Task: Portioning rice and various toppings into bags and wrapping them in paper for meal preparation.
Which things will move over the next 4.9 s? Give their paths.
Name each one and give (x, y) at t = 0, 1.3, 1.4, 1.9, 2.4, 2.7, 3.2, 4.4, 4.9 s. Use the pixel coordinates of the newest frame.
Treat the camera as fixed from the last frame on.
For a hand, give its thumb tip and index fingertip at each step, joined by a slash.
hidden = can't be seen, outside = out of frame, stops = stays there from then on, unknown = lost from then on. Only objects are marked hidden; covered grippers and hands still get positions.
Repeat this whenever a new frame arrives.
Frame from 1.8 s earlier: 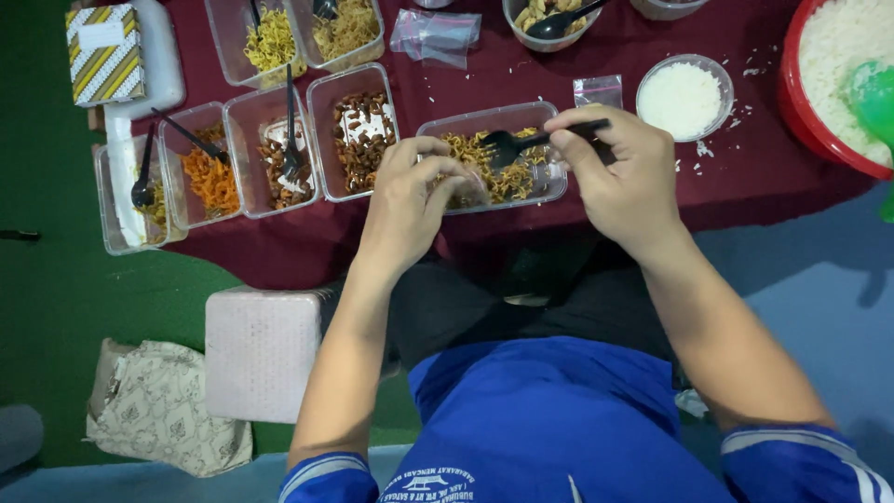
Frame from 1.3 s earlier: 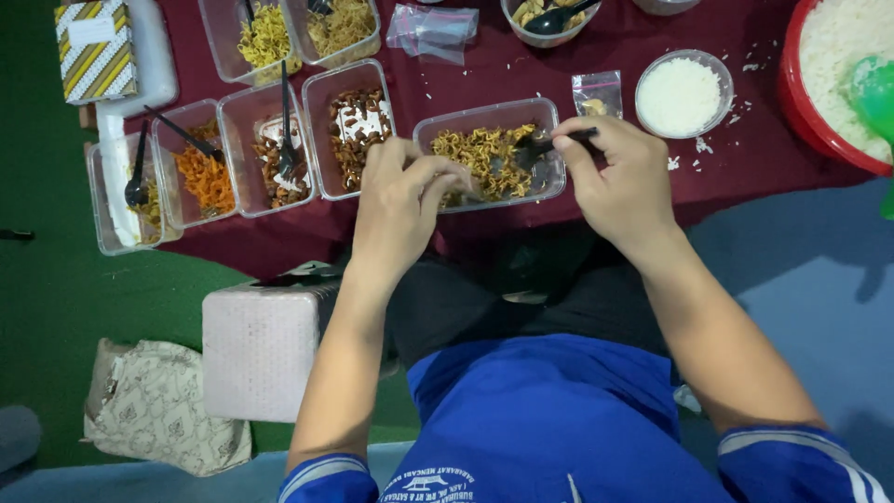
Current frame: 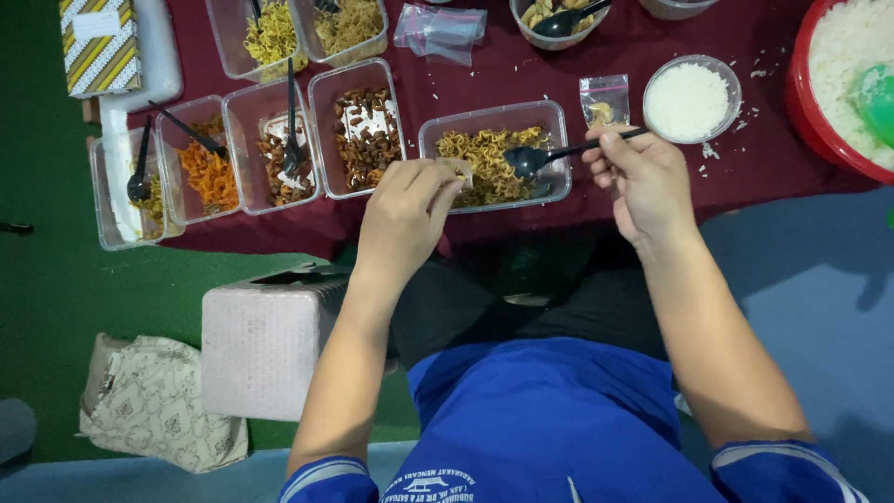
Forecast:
black plastic spoon: (566, 151) (498, 148) (516, 139) (524, 130) (557, 137) (548, 141) (528, 146) (549, 144) (542, 176)
left hand: (464, 182)/(457, 180) (469, 187)/(463, 180) (463, 186)/(463, 181) (446, 186)/(456, 192) (453, 185)/(464, 183) (467, 181)/(467, 179) (469, 182)/(464, 180) (460, 170)/(458, 171) (436, 157)/(437, 155)
right hand: (603, 132)/(593, 131) (498, 142)/(487, 141) (519, 129)/(510, 131) (549, 119)/(532, 117) (586, 112)/(575, 116) (578, 120)/(567, 124) (547, 146)/(536, 143) (561, 131)/(551, 134) (550, 194)/(569, 155)

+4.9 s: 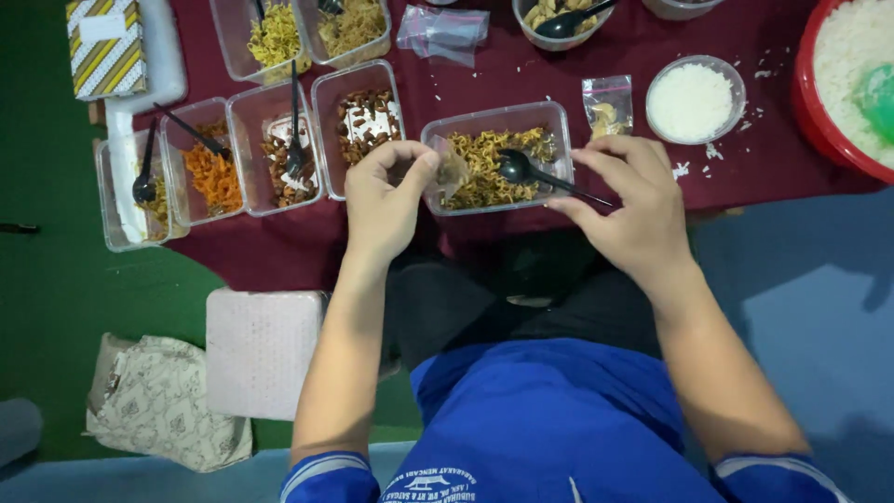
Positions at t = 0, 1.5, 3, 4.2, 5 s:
black plastic spoon: (548, 179) (548, 179) (548, 179) (548, 179) (394, 81)
clear rectangular tub of fried brown topping: (497, 158) (497, 158) (497, 158) (492, 156) (346, 91)
small zip bag of fried brown topping: (446, 169) (473, 177) (496, 231) (706, 122) (594, 121)
left hand: (436, 157)/(438, 155) (463, 178)/(462, 181) (483, 232)/(485, 226) (426, 168)/(421, 161) (294, 162)/(295, 160)
right hand: (551, 195)/(569, 155) (501, 213)/(503, 145) (491, 232)/(490, 226) (738, 107)/(730, 105) (620, 144)/(633, 108)

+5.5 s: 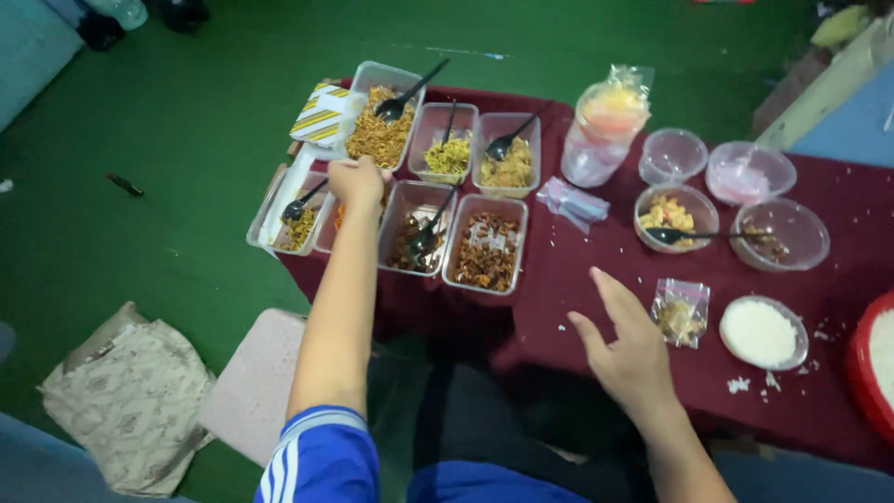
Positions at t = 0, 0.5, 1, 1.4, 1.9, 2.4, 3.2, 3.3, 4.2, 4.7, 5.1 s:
black plastic spoon: (409, 94) (403, 122) (415, 131) stops
clear rectangular tub of fried brown topping: (383, 119) (388, 144) (394, 149) stops
small zip bag of fried brown topping: (680, 314) (680, 314) (680, 314) (689, 318) (710, 375) (854, 469) outside outside outside (871, 502) (647, 394)
small zip bag of pale chips: (682, 307) (682, 307) (682, 307) (692, 313) (713, 372) (866, 466) outside outside outside (888, 502) (675, 393)
left hand: (370, 164)/(367, 167) (378, 159)/(375, 168) (413, 205)/(407, 203) (573, 331)/(574, 321) (654, 375)/(621, 305) (701, 393)/(654, 322) (800, 476)/(805, 417) (796, 493)/(812, 424) (823, 487)/(862, 470) (679, 489)/(665, 487) (640, 401)/(634, 383)
right hand: (574, 313)/(592, 271) (497, 277)/(514, 223) (648, 339)/(692, 315) (676, 330)/(727, 316) (694, 377)/(775, 358) (848, 469)/outside outside outside outside outside (653, 415)/(708, 378)

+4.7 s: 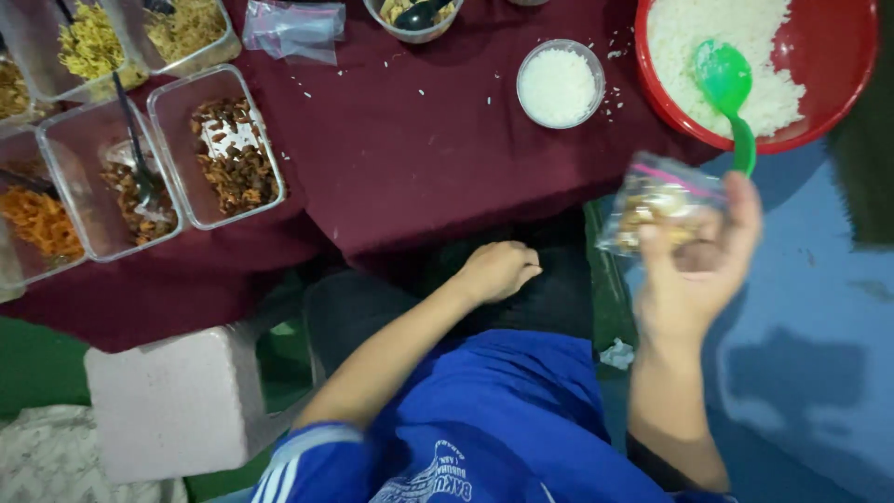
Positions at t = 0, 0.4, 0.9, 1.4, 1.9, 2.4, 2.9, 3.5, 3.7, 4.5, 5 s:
small zip bag of fried brown topping: (657, 212) (459, 218) (415, 224) (419, 231) (409, 240) (386, 241) (412, 267) (387, 260) (386, 228) (420, 101) (664, 46)
small zip bag of pale chips: (670, 203) (479, 203) (462, 212) (445, 217) (438, 233) (416, 232) (445, 254) (415, 247) (414, 215) (453, 95) (704, 63)
round clear plastic cup: (560, 84) (560, 84) (560, 84) (560, 84) (560, 84) (560, 84) (560, 84) (560, 84) (560, 84) (560, 96) (806, 138)
round portion of white rice: (557, 85) (557, 85) (557, 85) (557, 85) (557, 85) (557, 85) (557, 85) (557, 85) (557, 85) (557, 97) (799, 139)
left hand: (541, 268)/(532, 271) (456, 229)/(445, 213) (404, 220)/(393, 213) (428, 218)/(422, 207) (426, 229)/(423, 219) (403, 230)/(402, 221) (415, 244)/(428, 239) (388, 246)/(396, 233) (361, 207)/(395, 197) (376, 47)/(441, 63) outside/(716, 2)
right hand: (646, 225)/(735, 181) (459, 245)/(496, 173) (473, 198)/(467, 192) (453, 207)/(454, 198) (498, 286)/(502, 282) (555, 239)/(560, 231) (462, 264)/(464, 248) (521, 190)/(593, 140) (524, 142)/(624, 79) (500, 117)/(621, 26) (767, 153)/outside

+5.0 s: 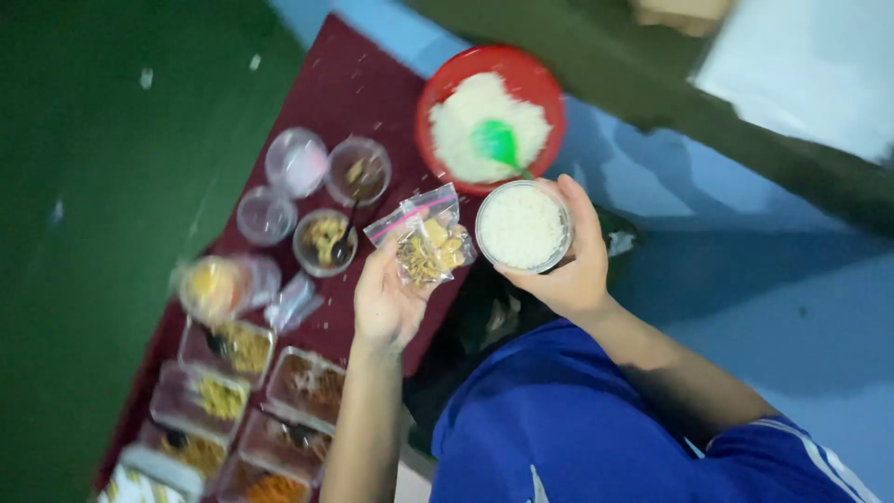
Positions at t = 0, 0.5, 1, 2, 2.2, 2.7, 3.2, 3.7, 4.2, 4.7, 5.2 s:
small zip bag of fried brown topping: (416, 246) (737, 105) outside outside stops
small zip bag of pale chips: (443, 235) (767, 111) (781, 5) outside stops
round clear plastic cup: (524, 226) outside outside outside outside outside outside outside stops
round portion of white rice: (522, 226) outside outside outside outside outside outside outside stops
left hand: (396, 235)/(426, 212) (795, 89)/(778, 74) outside outside outside (813, 16)/outside (795, 169)/(837, 131) (785, 169)/(828, 129) (861, 118)/outside (871, 123)/outside (878, 122)/outside
right hand: (494, 270)/(567, 182) outside outside outside outside outside outside (889, 99)/outside (892, 103)/outside (880, 96)/outside (893, 99)/outside

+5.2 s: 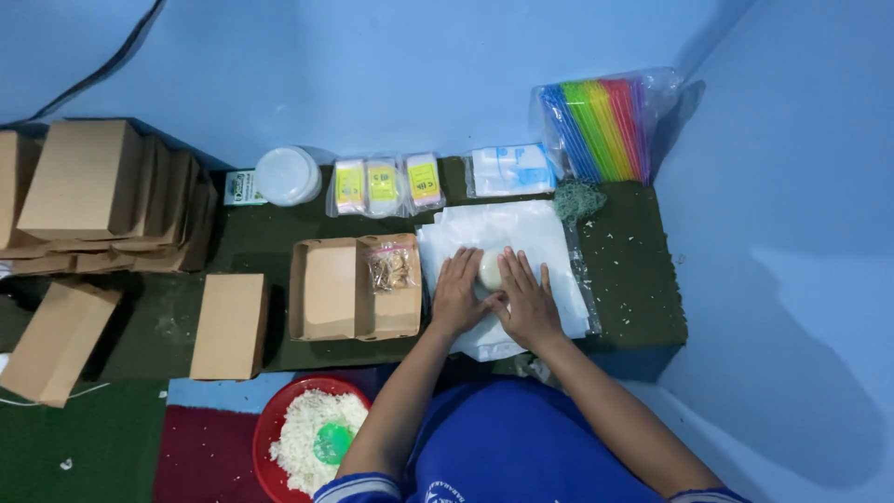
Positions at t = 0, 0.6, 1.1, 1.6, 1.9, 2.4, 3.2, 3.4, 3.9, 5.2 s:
round clear plastic cup: (492, 270) (492, 270) (492, 270) (497, 268) (501, 271) (601, 294) (610, 284) stops
left hand: (498, 302)/(483, 251) (499, 300)/(482, 252) (503, 302)/(482, 252) (505, 298)/(486, 252) (521, 295)/(486, 251) (496, 350)/(493, 320) (487, 348)/(486, 330) (486, 337)/(478, 339) (488, 325)/(484, 322) (473, 229)/(473, 209)
right hand: (485, 300)/(496, 260) (482, 306)/(496, 263) (483, 306)/(498, 262) (491, 307)/(505, 265) (514, 300)/(526, 265) (610, 304)/(616, 293) (532, 345)/(530, 327) (531, 337)/(532, 333) (535, 316)/(536, 314) (510, 285)/(498, 261)

